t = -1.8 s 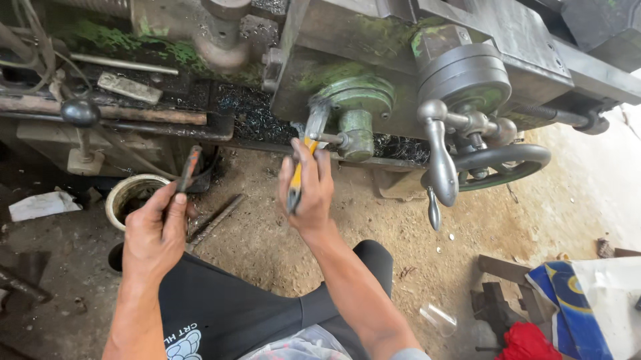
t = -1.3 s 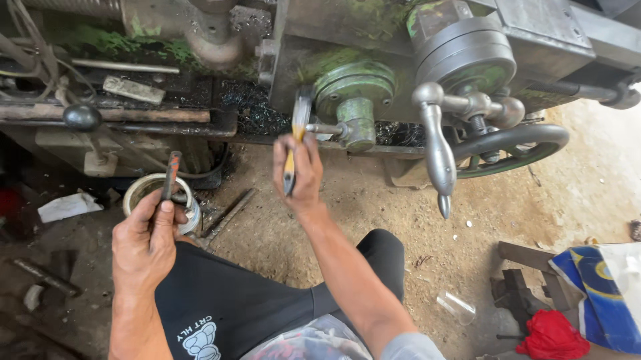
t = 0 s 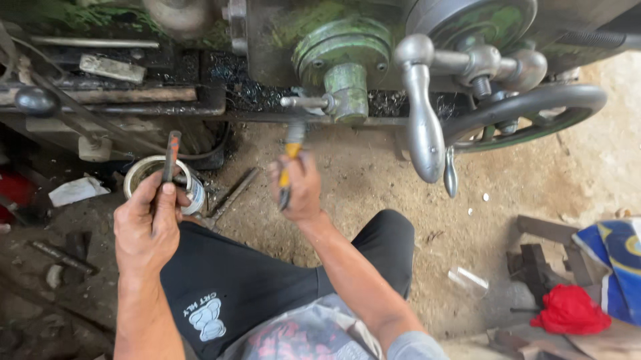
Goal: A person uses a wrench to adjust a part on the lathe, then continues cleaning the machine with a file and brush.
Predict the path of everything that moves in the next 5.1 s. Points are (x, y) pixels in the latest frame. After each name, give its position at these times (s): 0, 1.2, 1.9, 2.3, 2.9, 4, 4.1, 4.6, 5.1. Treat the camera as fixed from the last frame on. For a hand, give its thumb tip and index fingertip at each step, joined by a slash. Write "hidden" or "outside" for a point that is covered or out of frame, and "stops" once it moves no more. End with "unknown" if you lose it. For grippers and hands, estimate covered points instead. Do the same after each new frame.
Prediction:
paintbrush with yellow and black handle: (290, 158) (274, 127) (292, 143) (270, 123) (279, 128) (376, 164) (393, 147) (310, 144) (362, 126)
long flat metal file with orange marks: (165, 190) (171, 188) (151, 189) (158, 191) (153, 194) (233, 136) (253, 117) stops
left hand: (167, 186)/(175, 174) (177, 182)/(185, 168) (151, 189)/(160, 175) (158, 190)/(168, 178) (153, 192)/(163, 180) (271, 121)/(244, 93) (287, 104)/(275, 78) (288, 92)/(274, 91) (291, 92)/(266, 96)
right hand: (274, 165)/(278, 160) (250, 144)/(251, 133) (274, 145)/(277, 142) (241, 129)/(250, 127) (255, 133)/(259, 130) (365, 184)/(364, 172) (378, 160)/(408, 140) (306, 162)/(311, 137) (351, 143)/(377, 129)

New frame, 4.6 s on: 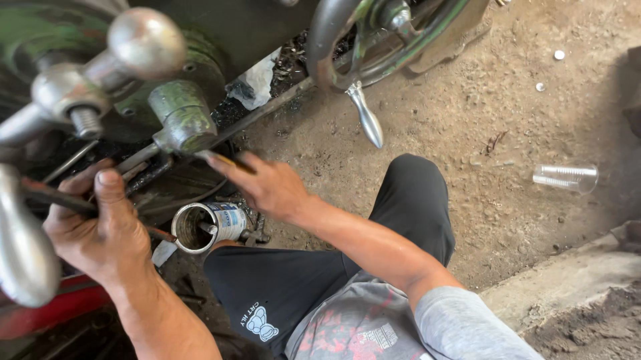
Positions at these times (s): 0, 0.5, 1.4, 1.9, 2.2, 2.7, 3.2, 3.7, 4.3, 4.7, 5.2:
paintbrush with yellow and black handle: (226, 162) (251, 120) (264, 118) (259, 97) (268, 108) (252, 115) (256, 142) (288, 130) (324, 98) (324, 157) (315, 93)
long flat metal file with orange marks: (85, 208) (90, 209) (88, 210) (88, 205) (83, 206) (89, 205) (92, 205) (86, 196) (98, 206) (99, 207) (88, 204)
left hand: (105, 166)/(106, 168) (106, 166)/(110, 173) (104, 169)/(103, 179) (104, 168)/(108, 171) (106, 171)/(106, 164) (109, 167)/(114, 169) (108, 169)/(110, 170) (82, 179)/(94, 180) (111, 175)/(113, 170) (92, 183)/(107, 180) (103, 166)/(113, 169)
right hand: (241, 176)/(214, 160) (263, 137)/(256, 119) (270, 133)/(268, 104) (263, 113)/(265, 91) (270, 126)/(258, 118) (255, 128)/(255, 105) (275, 159)/(259, 135) (292, 147)/(291, 122) (324, 108)/(319, 112) (324, 165)/(324, 167) (311, 107)/(305, 102)

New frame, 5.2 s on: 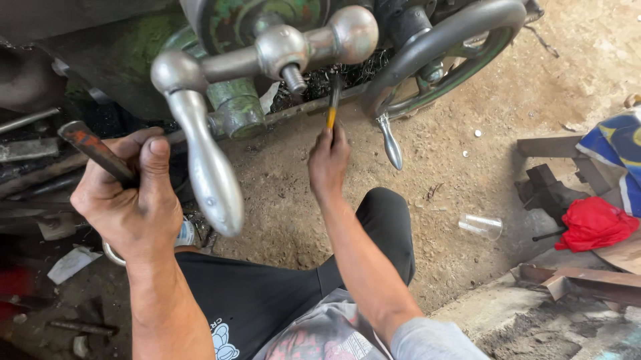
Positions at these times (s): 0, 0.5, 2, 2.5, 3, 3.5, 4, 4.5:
paintbrush with yellow and black handle: (330, 118) (303, 120) (318, 114) (318, 145) (321, 172) (323, 177) (322, 181) (322, 185)
long flat metal file with orange marks: (122, 172) (125, 176) (146, 191) (301, 151) (306, 100) (311, 92) (318, 112) (314, 113)
left hand: (155, 135)/(157, 141) (155, 134)/(157, 140) (153, 175)/(142, 159) (302, 155)/(309, 154) (311, 91)/(316, 98) (310, 85)/(319, 87) (316, 88)/(333, 96) (311, 87)/(329, 95)
right hand: (326, 129)/(318, 124) (299, 137)/(294, 144) (316, 130)/(302, 132) (321, 156)/(312, 158) (326, 183)/(321, 188) (326, 184)/(323, 189) (326, 188)/(323, 193) (324, 192)/(323, 196)

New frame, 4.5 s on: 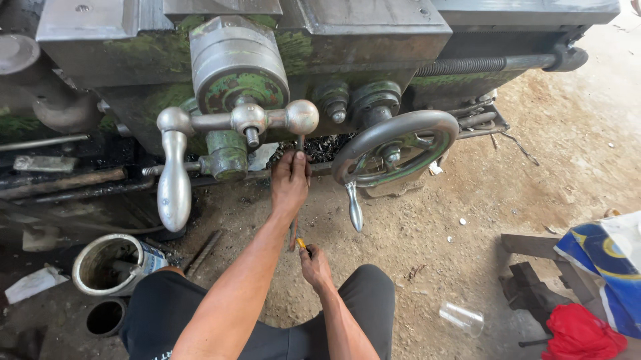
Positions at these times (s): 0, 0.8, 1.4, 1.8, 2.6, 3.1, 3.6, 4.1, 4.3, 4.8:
long flat metal file with orange marks: (297, 175) (304, 169) (308, 164) (305, 168) (320, 167) (323, 163) stops
left hand: (298, 154)/(312, 162) (309, 152)/(316, 154) (319, 149)/(324, 157) (313, 161)/(316, 160) (339, 126)/(342, 152) (338, 143)/(341, 156) (335, 138)/(328, 161) (334, 147)/(342, 151) (337, 135)/(334, 157) (333, 149)/(340, 154)

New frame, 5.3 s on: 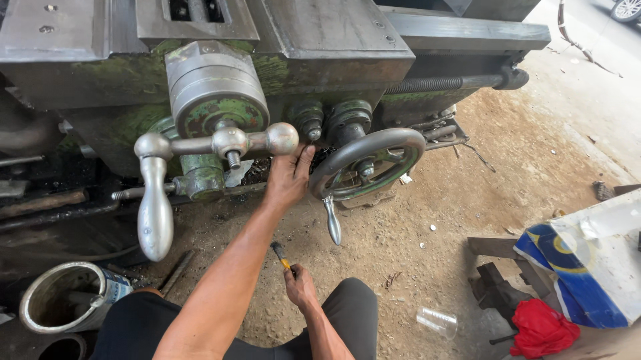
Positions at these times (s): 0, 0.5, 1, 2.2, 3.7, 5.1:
left hand: (312, 148)/(311, 166) (306, 163)/(313, 167) (307, 168)/(314, 167) (311, 165)/(312, 173) (304, 173)/(304, 183) (302, 171)/(307, 178)

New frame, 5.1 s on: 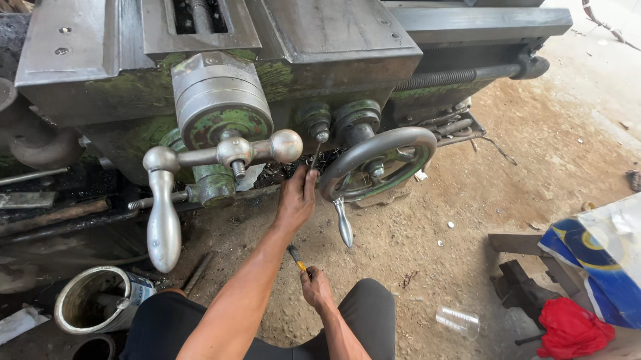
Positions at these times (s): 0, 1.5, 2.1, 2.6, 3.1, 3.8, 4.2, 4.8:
paintbrush with yellow and black handle: (301, 266) (300, 213) (299, 216) (306, 213) (283, 244) (200, 198) (94, 141) (165, 61)
long flat metal file with orange marks: (306, 180) (251, 238) (223, 257) (240, 251) (276, 287) (541, 188) (460, 102) (432, 97)
left hand: (312, 174)/(317, 180) (258, 237)/(260, 236) (248, 233)/(249, 221) (256, 238)/(254, 238) (286, 239)/(293, 258) (68, 282)/(69, 299) (134, 108)/(132, 118) (171, 35)/(178, 27)
right hand: (302, 270)/(303, 277) (299, 225)/(300, 221) (296, 229)/(299, 219) (303, 226)/(305, 218) (279, 280)/(277, 270) (532, 190)/(534, 175) (427, 111)/(424, 102) (392, 101)/(413, 109)

